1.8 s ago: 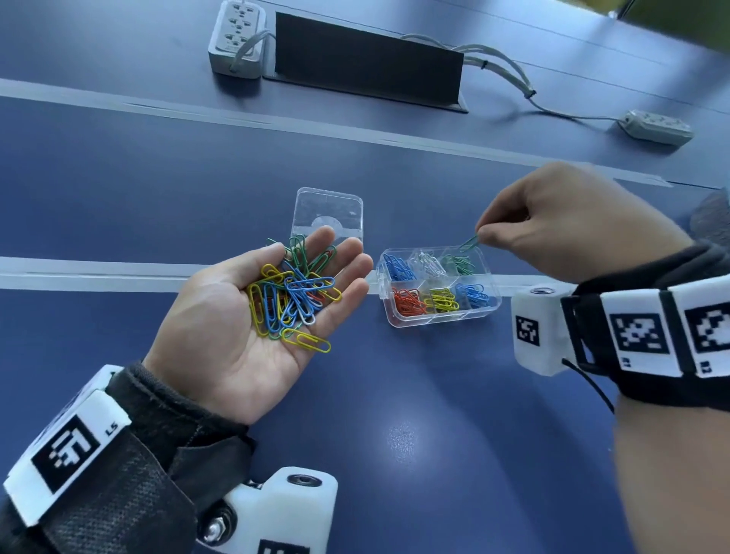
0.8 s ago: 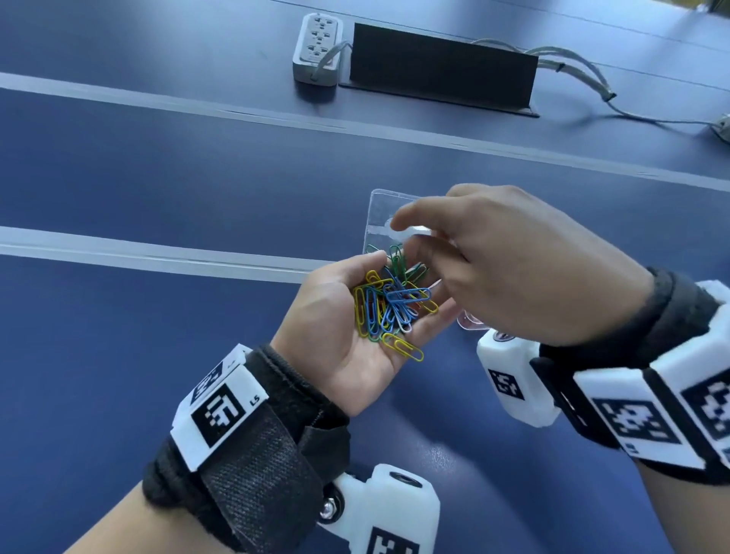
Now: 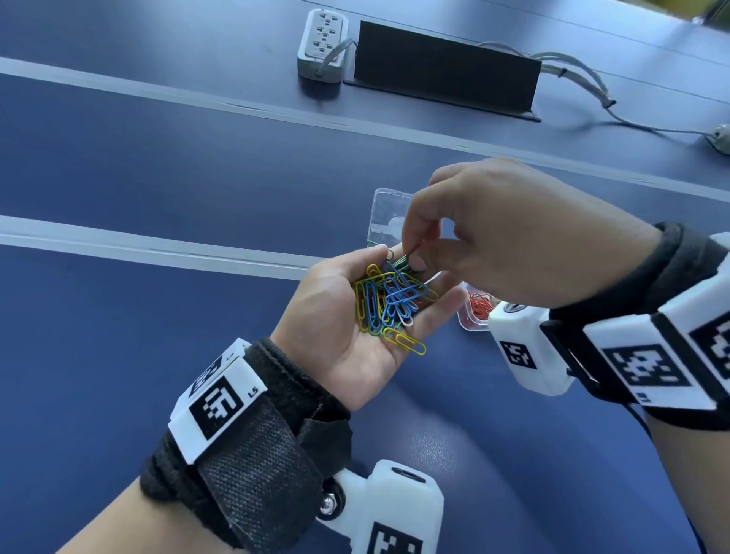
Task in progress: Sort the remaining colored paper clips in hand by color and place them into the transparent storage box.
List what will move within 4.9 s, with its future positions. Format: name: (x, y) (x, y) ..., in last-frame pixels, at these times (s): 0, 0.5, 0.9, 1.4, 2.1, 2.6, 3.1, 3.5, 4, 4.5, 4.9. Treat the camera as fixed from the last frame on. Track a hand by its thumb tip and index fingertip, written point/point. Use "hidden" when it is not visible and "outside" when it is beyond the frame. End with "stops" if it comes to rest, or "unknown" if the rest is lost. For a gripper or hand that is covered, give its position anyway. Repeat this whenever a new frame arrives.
bunch of mixed colored paper clips: (390, 299) (391, 299) (392, 301) (401, 307) (404, 309) (374, 289) (350, 277) (352, 276) (367, 290) (347, 279) (352, 283)
yellow paper clip: (405, 342) (403, 344) (411, 388) stops
green paper clip: hidden hidden (412, 242) (327, 205) (327, 205) (327, 205) (316, 201) (330, 176) (482, 163) hidden hidden
green paper clip: hidden hidden hidden (402, 227) (391, 252) (426, 331) (426, 331) (426, 331) (426, 331) hidden hidden
left hand: (395, 244)/(448, 240) (393, 247)/(436, 242) (395, 248)/(448, 245) (403, 257)/(451, 250) (408, 256)/(467, 259) (375, 238)/(424, 237) (345, 231)/(385, 226) (348, 233)/(389, 228) (369, 238)/(414, 240) (347, 228)/(391, 228) (353, 231)/(395, 230)
right hand: (411, 253)/(401, 256) (414, 261)/(385, 255) (428, 238)/(422, 253) (413, 222)/(403, 224) (368, 231)/(398, 249) (377, 185)/(365, 199) (326, 195)/(338, 191) (361, 193)/(370, 192) (494, 195)/(464, 178) (421, 320)/(461, 319) (498, 224)/(532, 254)

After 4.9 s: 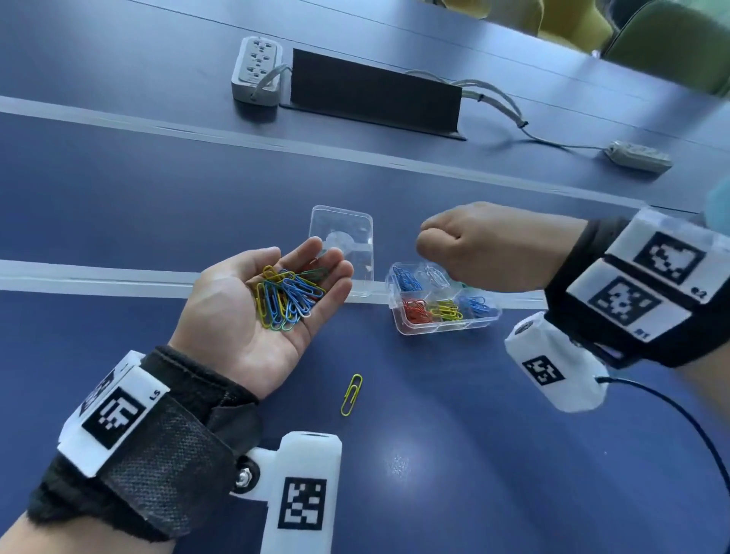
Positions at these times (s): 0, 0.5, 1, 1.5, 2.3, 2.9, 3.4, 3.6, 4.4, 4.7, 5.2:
bunch of mixed colored paper clips: (287, 297) (287, 296) (288, 297) (291, 297) (294, 301) (291, 297) (293, 293) (292, 293) (309, 307) (305, 301) (311, 305)
small bunch of yellow paper clips: hidden hidden hidden hidden hidden hidden hidden hidden (284, 276) (290, 250) (361, 222)
left hand: (286, 246)/(325, 243) (286, 244)/(328, 241) (289, 244)/(328, 241) (291, 244)/(334, 241) (296, 246)/(338, 247) (290, 243)/(332, 244) (281, 239)/(332, 238) (278, 237)/(328, 237) (295, 246)/(348, 243) (299, 249)/(324, 246) (295, 251)/(350, 248)
right hand: (420, 233)/(451, 258) (467, 252)/(482, 271) (474, 268)/(464, 278) (474, 261)/(462, 264) (471, 274)/(461, 270) (361, 398)/(349, 401) (350, 393)/(339, 380) (355, 386)/(337, 379) (279, 279)/(274, 274) (288, 252)/(290, 259) (350, 178)/(353, 208)

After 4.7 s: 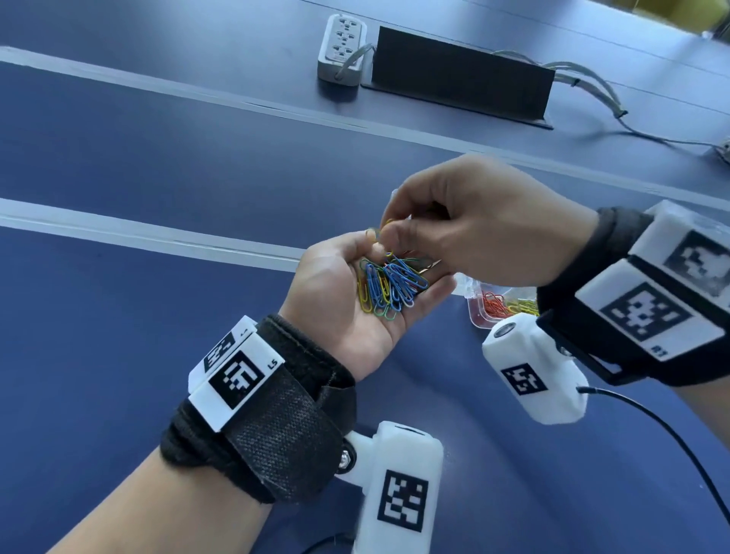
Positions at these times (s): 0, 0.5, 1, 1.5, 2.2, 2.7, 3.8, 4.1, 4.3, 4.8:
bunch of mixed colored paper clips: (389, 284) (392, 289) (395, 273) (393, 268) (398, 275) (395, 273) (409, 281) (403, 282) (395, 281) (396, 275)
small bunch of yellow paper clips: (382, 232) (469, 208) hidden hidden (531, 245) (554, 281) (527, 311) stops
left hand: (386, 231)/(417, 230) (381, 233)/(439, 235) (379, 238)/(416, 245) (373, 235)/(390, 240) (375, 235)/(426, 224) (376, 234)/(423, 224) (388, 239)/(443, 231) (387, 239)/(440, 228) (380, 239)/(435, 224) (385, 238)/(432, 222)
right hand: (379, 233)/(380, 241) (463, 160)/(464, 192) (363, 287)/(365, 286) (369, 276)/(381, 288) (508, 222)/(507, 233) (546, 284)/(516, 280) (505, 284)/(496, 288) (425, 280)/(403, 266) (411, 264)/(391, 253) (431, 223)/(401, 228)

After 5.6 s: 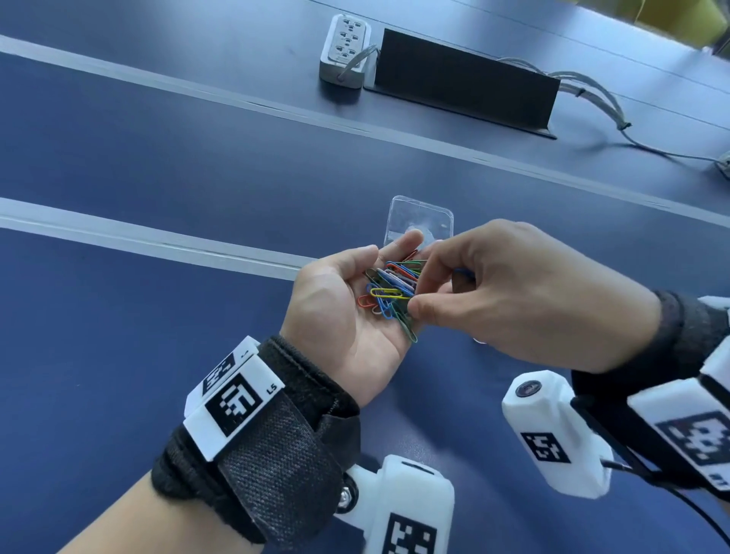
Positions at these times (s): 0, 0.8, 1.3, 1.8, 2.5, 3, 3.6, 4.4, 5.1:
bunch of mixed colored paper clips: (392, 290) (395, 292) (385, 288) (387, 290) (397, 292) (388, 291) (383, 272) (394, 282) (393, 285)
small bunch of blue paper clips: (462, 278) (534, 224) (608, 294) (569, 326) stops
small bunch of green paper clips: hidden hidden hidden hidden hidden (407, 312) (398, 300) (409, 250) (498, 232)
left hand: (385, 244)/(436, 232) (386, 247)/(436, 236) (378, 244)/(425, 232) (384, 247)/(425, 233) (384, 246)/(436, 239) (379, 242)/(433, 233) (372, 255)/(417, 208) (397, 250)/(432, 221) (394, 247)/(431, 231)
right hand: (408, 302)/(423, 313) (543, 213)/(562, 217) (587, 278)/(554, 273) (585, 321)/(560, 313) (590, 302)/(552, 317) (414, 320)/(396, 315) (392, 310)/(378, 300) (422, 252)/(398, 251) (503, 238)/(496, 248)

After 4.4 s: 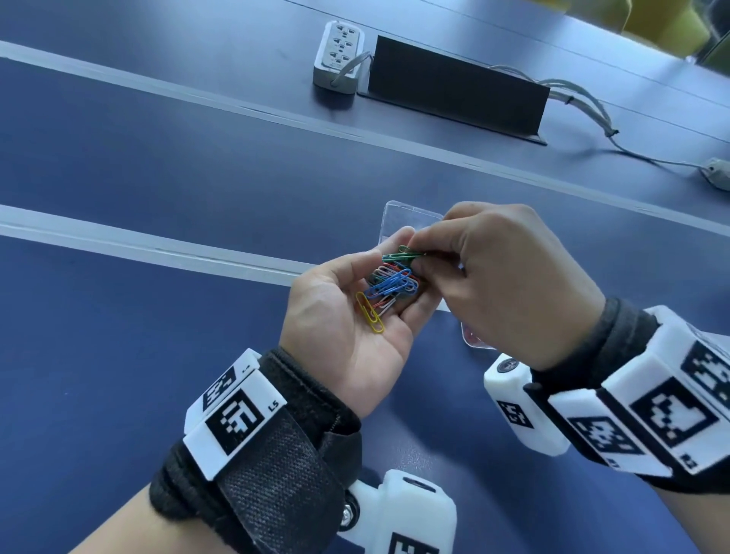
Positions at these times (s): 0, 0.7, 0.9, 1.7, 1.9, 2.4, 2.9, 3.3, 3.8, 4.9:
bunch of mixed colored paper clips: (388, 287) (387, 289) (383, 291) (395, 302) (402, 301) (390, 293) (399, 292) (398, 292) (396, 292) (409, 292)
small bunch of green paper clips: (403, 255) (491, 237) (523, 250) (546, 301) hidden hidden hidden hidden hidden hidden
blue paper clip: hidden hidden hidden hidden hidden (400, 300) (417, 272) (497, 260) (485, 288) hidden
left hand: (390, 255)/(425, 226) (388, 252)/(424, 236) (388, 252)/(422, 234) (399, 260)/(442, 244) (390, 253)/(444, 246) (372, 243)/(431, 227) (391, 268)/(433, 233) (392, 272)/(436, 236) (391, 276)/(434, 238) (399, 293)/(450, 242)
right hand: (416, 257)/(391, 256) (495, 243)/(488, 252) (536, 253)/(529, 267) (568, 278)/(544, 285) (505, 275)/(490, 277) (397, 311)/(400, 311) (429, 288)/(408, 279) (500, 266)/(494, 272) (505, 270)/(475, 272) (448, 265)/(436, 274)

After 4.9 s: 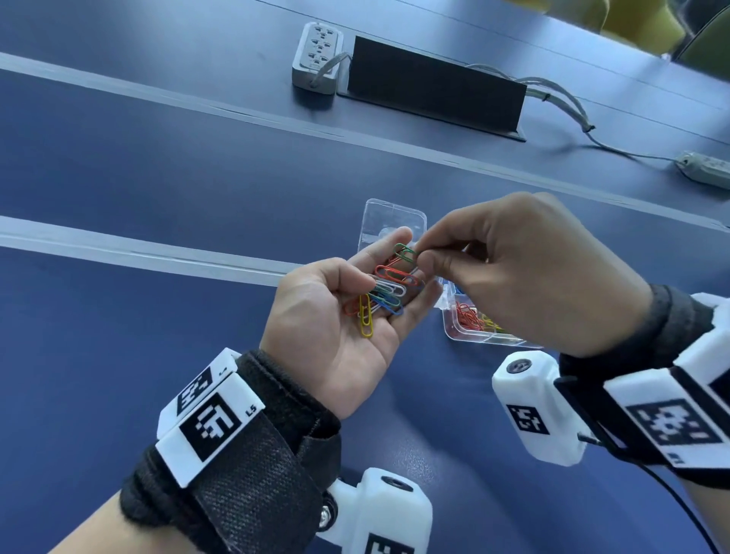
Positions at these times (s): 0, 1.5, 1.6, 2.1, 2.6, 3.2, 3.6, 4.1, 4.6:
bunch of mixed colored paper clips: (384, 287) (372, 289) (372, 289) (372, 290) (380, 297) (372, 305) (371, 297) (376, 298) (379, 290)
small bunch of red paper clips: hidden hidden hidden hidden (390, 239) (365, 272) (411, 230) hidden hidden
left hand: (375, 287)/(425, 236) (370, 258)/(415, 229) (372, 258)/(416, 228) (357, 245)/(412, 225) (352, 244)/(418, 235) (346, 242)/(408, 236) (362, 245)/(404, 237) (350, 248)/(398, 255) (361, 252)/(410, 227)
right hand: (423, 259)/(412, 269) (412, 259)/(410, 276) (410, 256)/(408, 260) (404, 269)/(388, 263) (399, 239)/(387, 239) (371, 266)/(369, 269) (399, 222)/(411, 228) (345, 325)/(345, 321) (383, 211)/(389, 254)

